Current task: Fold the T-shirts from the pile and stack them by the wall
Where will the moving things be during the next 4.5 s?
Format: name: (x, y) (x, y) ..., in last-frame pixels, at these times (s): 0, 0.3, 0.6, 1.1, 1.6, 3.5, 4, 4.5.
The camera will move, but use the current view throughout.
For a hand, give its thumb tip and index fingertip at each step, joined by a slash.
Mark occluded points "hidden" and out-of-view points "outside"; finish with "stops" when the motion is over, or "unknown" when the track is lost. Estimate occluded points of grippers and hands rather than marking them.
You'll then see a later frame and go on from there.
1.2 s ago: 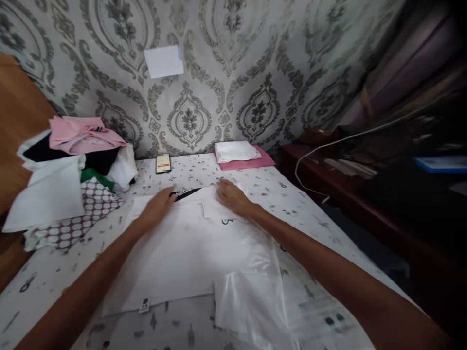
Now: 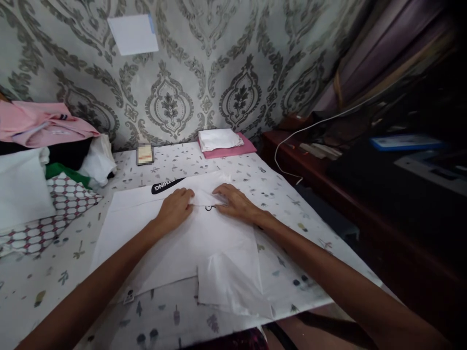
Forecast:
white T-shirt with black graphic: (182, 238) (183, 236) (184, 236) (182, 237) (178, 239) (170, 216) (172, 215) (175, 216)
left hand: (189, 205)/(194, 200) (185, 200)/(190, 203) (187, 189)/(191, 187) (166, 201)/(160, 186) (117, 238)/(113, 219) unknown
right hand: (219, 206)/(213, 196) (226, 201)/(218, 202) (214, 183)/(210, 182) (204, 187)/(203, 176) (233, 224)/(226, 208) (238, 209)/(237, 202) (247, 224)/(243, 212) (252, 221)/(247, 216)

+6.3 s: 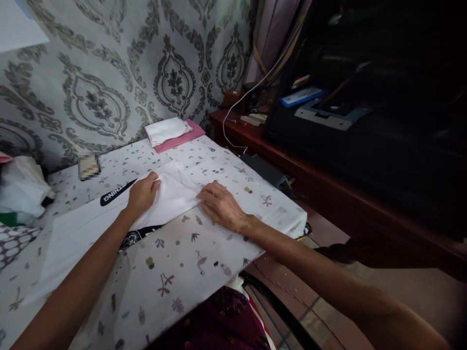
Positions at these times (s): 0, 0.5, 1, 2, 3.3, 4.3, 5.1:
white T-shirt with black graphic: (125, 217) (125, 218) (133, 213) (132, 215) (131, 215) (131, 215) (139, 211)
left hand: (158, 180)/(158, 181) (154, 179)/(156, 182) (132, 197)/(137, 188) (47, 262)/(43, 268) (81, 273)/(72, 246) (115, 219)/(108, 204) (47, 221)/(58, 215)
right hand: (202, 201)/(198, 202) (195, 202)/(198, 207) (153, 199)/(152, 192) (151, 202)/(149, 193) (153, 203)/(149, 193) (144, 191)/(149, 176) (139, 193)/(140, 183)

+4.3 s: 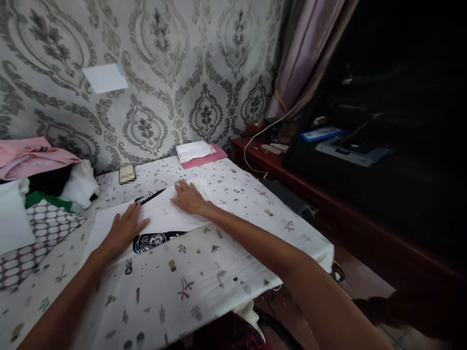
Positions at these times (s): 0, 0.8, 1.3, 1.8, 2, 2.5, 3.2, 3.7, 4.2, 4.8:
white T-shirt with black graphic: (159, 217) (163, 217) (167, 215) (163, 217) (154, 218) (164, 210) (176, 209) stops
left hand: (144, 220)/(139, 206) (92, 212)/(99, 209) (103, 211)/(102, 212) (100, 209)/(97, 214) (100, 215)/(92, 217) (125, 189)/(120, 189) (153, 193)/(154, 192) (135, 188)/(139, 186) (135, 196)/(133, 198) (135, 197)/(136, 194)
right hand: (172, 199)/(177, 187) (167, 200)/(168, 192) (122, 215)/(131, 201) (91, 261)/(99, 245) (79, 279)/(80, 270) (137, 238)/(136, 231) (160, 232)/(155, 229) (162, 214)/(162, 211) (150, 208)/(152, 196) (151, 208)/(152, 196)

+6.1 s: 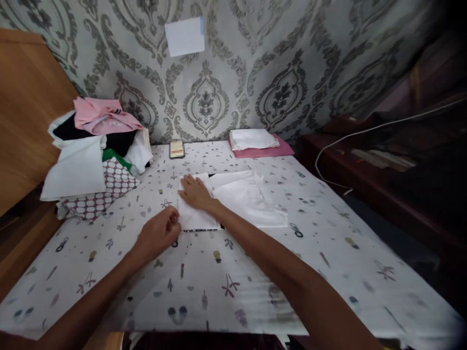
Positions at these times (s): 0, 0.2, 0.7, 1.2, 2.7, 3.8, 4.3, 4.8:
white T-shirt with black graphic: (226, 201) (226, 201) (226, 199) (248, 196) (246, 201) (247, 199) (249, 199) (255, 199)
left hand: (179, 223)/(178, 220) (183, 201)/(177, 202) (202, 187)/(195, 188) (265, 193)/(263, 187) (233, 166)/(229, 169) (236, 224)/(235, 215) (235, 230)/(236, 227) (264, 225)/(260, 204)
right hand: (179, 189)/(180, 179) (195, 174)/(191, 169) (230, 167)/(218, 164) (280, 168)/(248, 168) (241, 179)/(241, 170) (229, 182)/(230, 175) (231, 183)/(231, 174) (214, 181)/(210, 173)

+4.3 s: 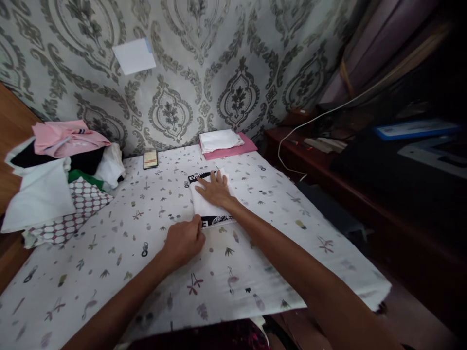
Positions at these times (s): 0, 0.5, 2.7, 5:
white T-shirt with black graphic: (212, 198) (216, 197) (223, 134) (217, 137)
white sleeveless top with black lettering: (42, 194) (42, 194) hidden outside
left hand: (197, 229)/(199, 227) (224, 220)/(222, 202) (206, 136)/(202, 133) (8, 136)/(8, 138)
right hand: (196, 186)/(198, 177) (183, 186)/(180, 179) (242, 133)/(241, 131) (168, 213)/(172, 208)

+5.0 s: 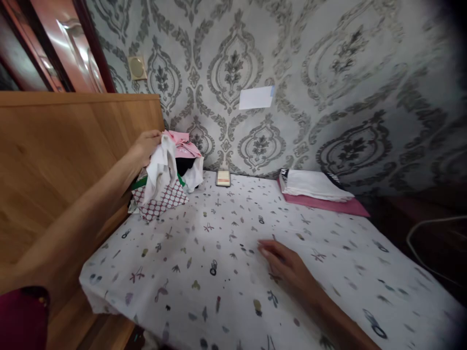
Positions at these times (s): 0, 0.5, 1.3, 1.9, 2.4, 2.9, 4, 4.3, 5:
white sleeveless top with black lettering: (162, 165) (217, 218) (271, 282) (234, 251) (230, 244) (229, 242) (236, 231) (237, 235) (236, 238)
left hand: (172, 140)/(172, 141) (237, 159)/(234, 171) (216, 199)/(206, 197) (211, 227)/(215, 223) (205, 198)/(204, 199) (206, 195)/(205, 196) (234, 254)/(238, 252) (245, 267)/(248, 274) (270, 251)/(268, 235)
right hand: (259, 249)/(254, 243) (262, 221)/(258, 220) (358, 236)/(355, 229) (269, 245)/(261, 238) (257, 231)/(258, 232) (254, 220)/(252, 218) (292, 235)/(294, 232) (310, 262)/(317, 268) (296, 224)/(302, 226)

